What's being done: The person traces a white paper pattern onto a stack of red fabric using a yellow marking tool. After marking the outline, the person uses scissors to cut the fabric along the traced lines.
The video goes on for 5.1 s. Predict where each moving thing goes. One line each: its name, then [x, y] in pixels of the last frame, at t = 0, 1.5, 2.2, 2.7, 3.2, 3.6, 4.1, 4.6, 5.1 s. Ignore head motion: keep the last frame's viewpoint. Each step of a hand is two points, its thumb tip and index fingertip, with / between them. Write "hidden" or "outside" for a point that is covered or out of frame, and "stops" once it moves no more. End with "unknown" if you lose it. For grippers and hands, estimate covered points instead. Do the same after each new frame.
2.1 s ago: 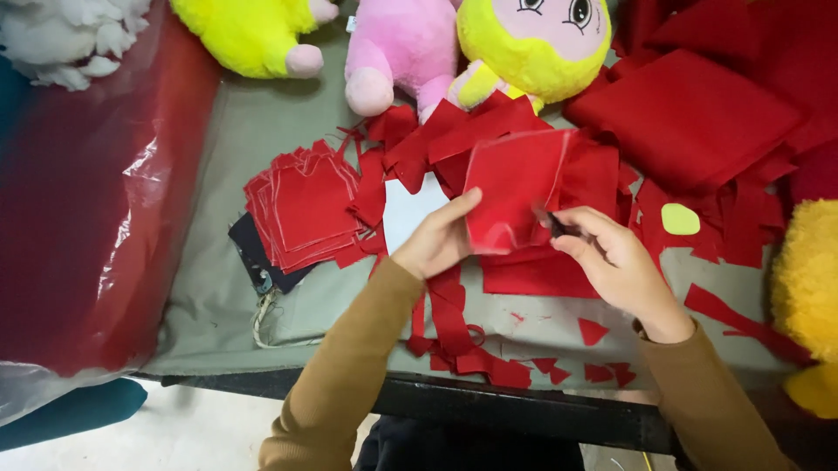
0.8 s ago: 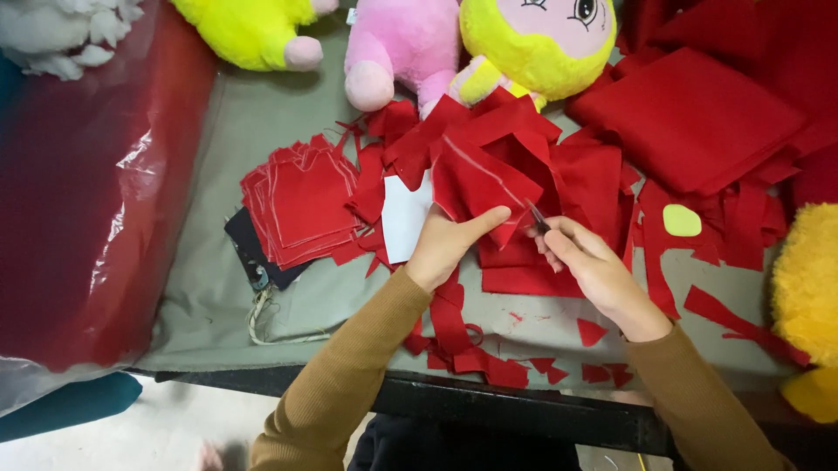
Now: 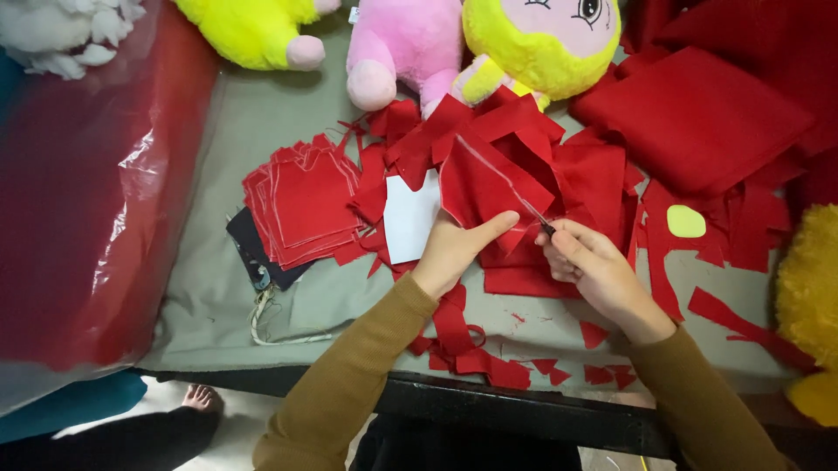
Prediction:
red fabric piece with traced outline: [492, 191] [495, 192] [495, 193] [494, 197] [498, 203] [498, 204] [498, 202] [505, 210] [507, 205]
left hand: [525, 215]/[479, 179] [530, 213]/[476, 185] [529, 214]/[478, 184] [528, 214]/[481, 183] [539, 213]/[487, 195] [544, 210]/[493, 198] [548, 207]/[493, 194] [556, 223]/[501, 199] [542, 213]/[505, 201]
right hand: [555, 232]/[540, 246] [552, 232]/[542, 253] [551, 233]/[541, 252] [550, 235]/[539, 253] [550, 236]/[540, 254] [547, 238]/[541, 255] [546, 239]/[540, 257] [547, 237]/[550, 260] [552, 238]/[533, 221]

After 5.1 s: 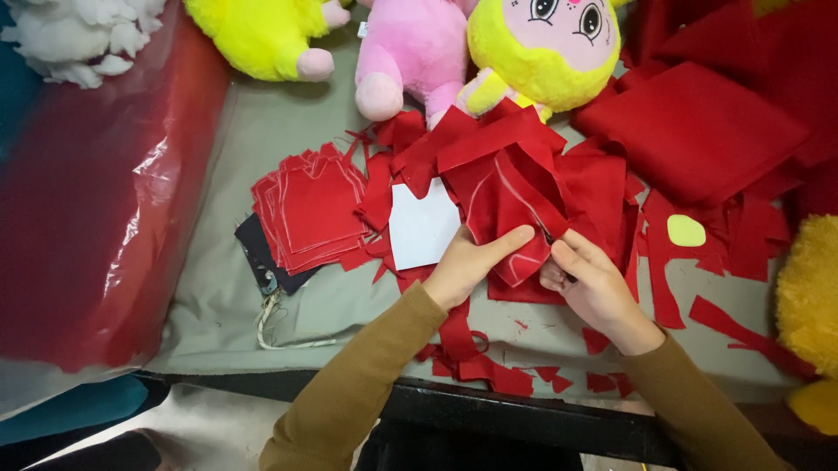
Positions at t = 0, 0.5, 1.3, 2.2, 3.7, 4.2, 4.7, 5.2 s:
left hand: [546, 220]/[509, 209] [549, 216]/[512, 213] [551, 215]/[514, 211] [557, 221]/[521, 213] [551, 219]/[525, 217] stops
right hand: [555, 245]/[536, 229] [551, 245]/[533, 220] [552, 239]/[544, 242] [551, 239]/[552, 248] [551, 238]/[547, 243] [550, 241]/[549, 248] [550, 241]/[542, 244] [551, 240]/[545, 240]

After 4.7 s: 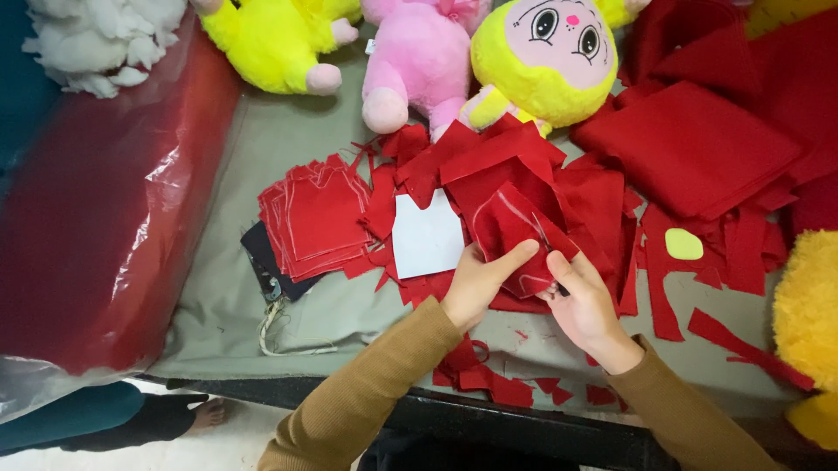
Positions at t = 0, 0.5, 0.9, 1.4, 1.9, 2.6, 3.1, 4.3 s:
left hand: [552, 235]/[528, 234] [554, 233]/[526, 229] [547, 228]/[530, 230] [550, 227]/[529, 231] [542, 230]/[531, 234] [549, 227]/[524, 227] [527, 224]/[512, 219] [540, 226]/[524, 225]

